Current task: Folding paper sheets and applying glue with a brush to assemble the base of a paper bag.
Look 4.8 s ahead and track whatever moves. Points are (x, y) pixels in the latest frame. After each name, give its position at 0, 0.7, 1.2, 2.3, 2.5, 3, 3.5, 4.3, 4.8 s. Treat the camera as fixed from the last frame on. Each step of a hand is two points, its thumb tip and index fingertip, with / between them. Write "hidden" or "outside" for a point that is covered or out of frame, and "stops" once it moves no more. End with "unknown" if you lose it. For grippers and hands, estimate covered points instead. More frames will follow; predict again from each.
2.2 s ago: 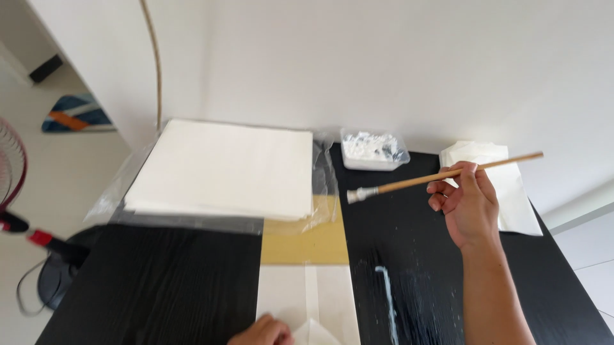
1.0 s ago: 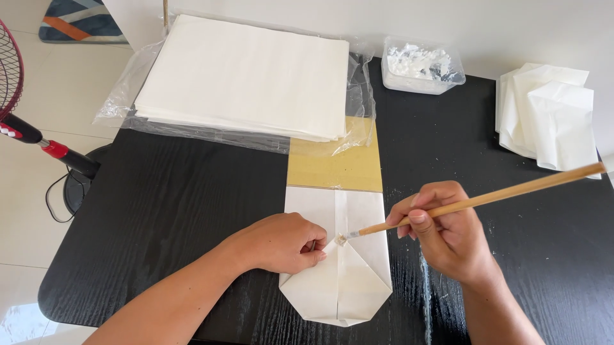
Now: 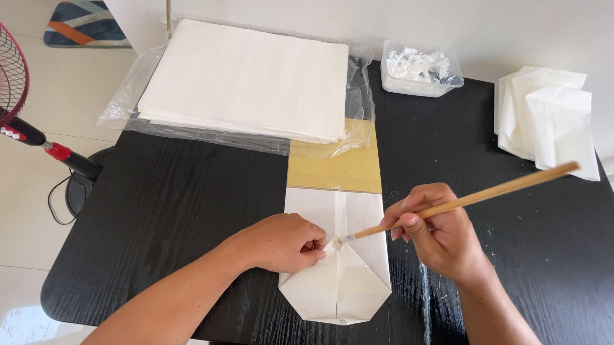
long wooden glue brush: (455, 204) (474, 203) (478, 207) (448, 188) (459, 189) (451, 192) (455, 193) (450, 200) (469, 199)
right hand: (405, 214)/(406, 208) (427, 209)/(422, 205) (429, 216)/(424, 210) (399, 214)/(406, 209) (408, 218)/(415, 215) (402, 221)/(411, 216) (403, 228)/(411, 223) (395, 225)/(404, 221) (406, 222)/(415, 220)

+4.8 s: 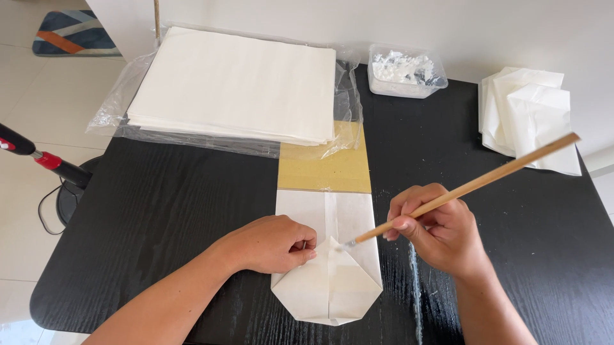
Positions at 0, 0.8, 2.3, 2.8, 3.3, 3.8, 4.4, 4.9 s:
long wooden glue brush: (453, 195) (462, 195) (423, 209) (436, 209) (432, 208) (419, 222) (434, 220) (434, 215)
left hand: (308, 254)/(304, 259) (305, 259)/(300, 261) (296, 265)/(295, 268) (291, 271)/(286, 276) stops
right hand: (394, 219)/(403, 217) (398, 214)/(409, 212) (366, 232)/(378, 227) (378, 230)/(391, 221) (384, 227)/(389, 218) (371, 237)/(375, 225) (379, 231)/(383, 219) (379, 226)/(384, 213)

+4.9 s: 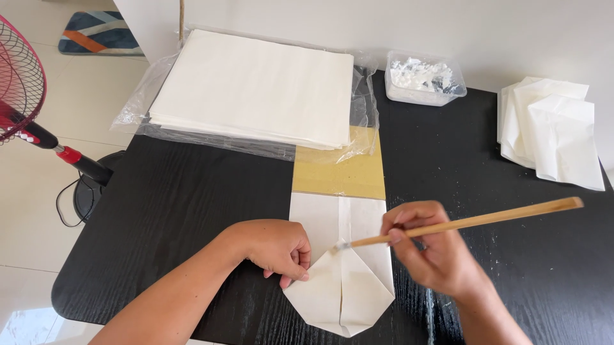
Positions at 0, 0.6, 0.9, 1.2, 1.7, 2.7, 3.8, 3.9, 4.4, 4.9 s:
long wooden glue brush: (453, 225) (477, 210) (451, 222) (457, 220) (490, 262) (450, 268) (481, 261) (492, 268) (470, 267) (473, 277)
right hand: (395, 234)/(401, 220) (435, 211)/(445, 205) (401, 232)/(405, 220) (402, 236)/(405, 226) (421, 256)/(425, 245) (381, 262)/(387, 262) (417, 259)/(422, 250) (427, 257)/(433, 247) (405, 260)/(414, 252) (405, 262)/(405, 259)

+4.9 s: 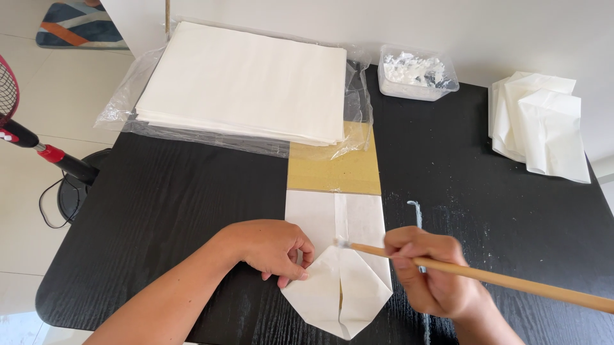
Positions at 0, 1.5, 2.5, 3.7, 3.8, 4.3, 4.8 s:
long wooden glue brush: (470, 272) (486, 282) (481, 292) (467, 295) (485, 292) (475, 284) (463, 275)
left hand: (304, 276)/(295, 279) (302, 275)/(333, 245) stops
right hand: (402, 259)/(403, 255) (424, 262)/(421, 258) (417, 267)/(419, 275) (414, 275)/(412, 274) (416, 267)/(419, 281) (395, 260)/(404, 277) (395, 259)/(396, 248)

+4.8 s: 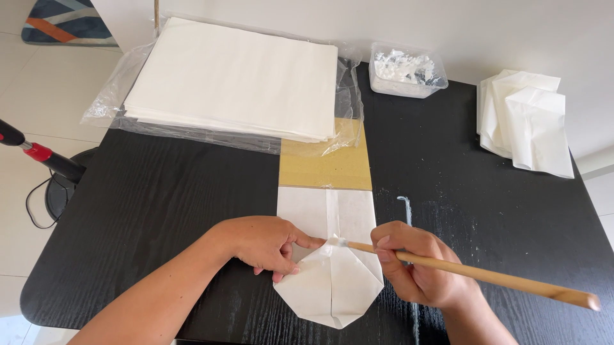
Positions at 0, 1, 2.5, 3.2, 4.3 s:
long wooden glue brush: (451, 267) (481, 230) (447, 216) (460, 207) (465, 221)
right hand: (385, 253)/(386, 242) (403, 229)/(408, 249) (382, 222)/(409, 222) (394, 210)/(418, 213) (407, 232)/(414, 213)

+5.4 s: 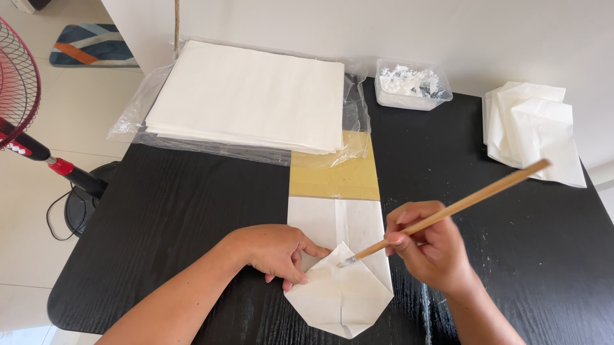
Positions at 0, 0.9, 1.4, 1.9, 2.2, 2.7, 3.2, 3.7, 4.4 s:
long wooden glue brush: (441, 215) (487, 211) (499, 197) (510, 142) (467, 100) (452, 87) (464, 90) (436, 104) (444, 117)
left hand: (303, 281)/(331, 254) (308, 278)/(335, 261) (324, 278)/(316, 268) (318, 277)/(313, 271) (315, 278)/(312, 270) (315, 278)/(313, 270) (314, 277)/(311, 270) stops
right hand: (395, 237)/(404, 221) (432, 218)/(453, 208) (446, 180)/(459, 182) (488, 129)/(490, 126) (451, 97)/(452, 99) (436, 89)/(438, 90) (442, 84)/(446, 91) (416, 99)/(436, 101) (367, 299)/(366, 249)

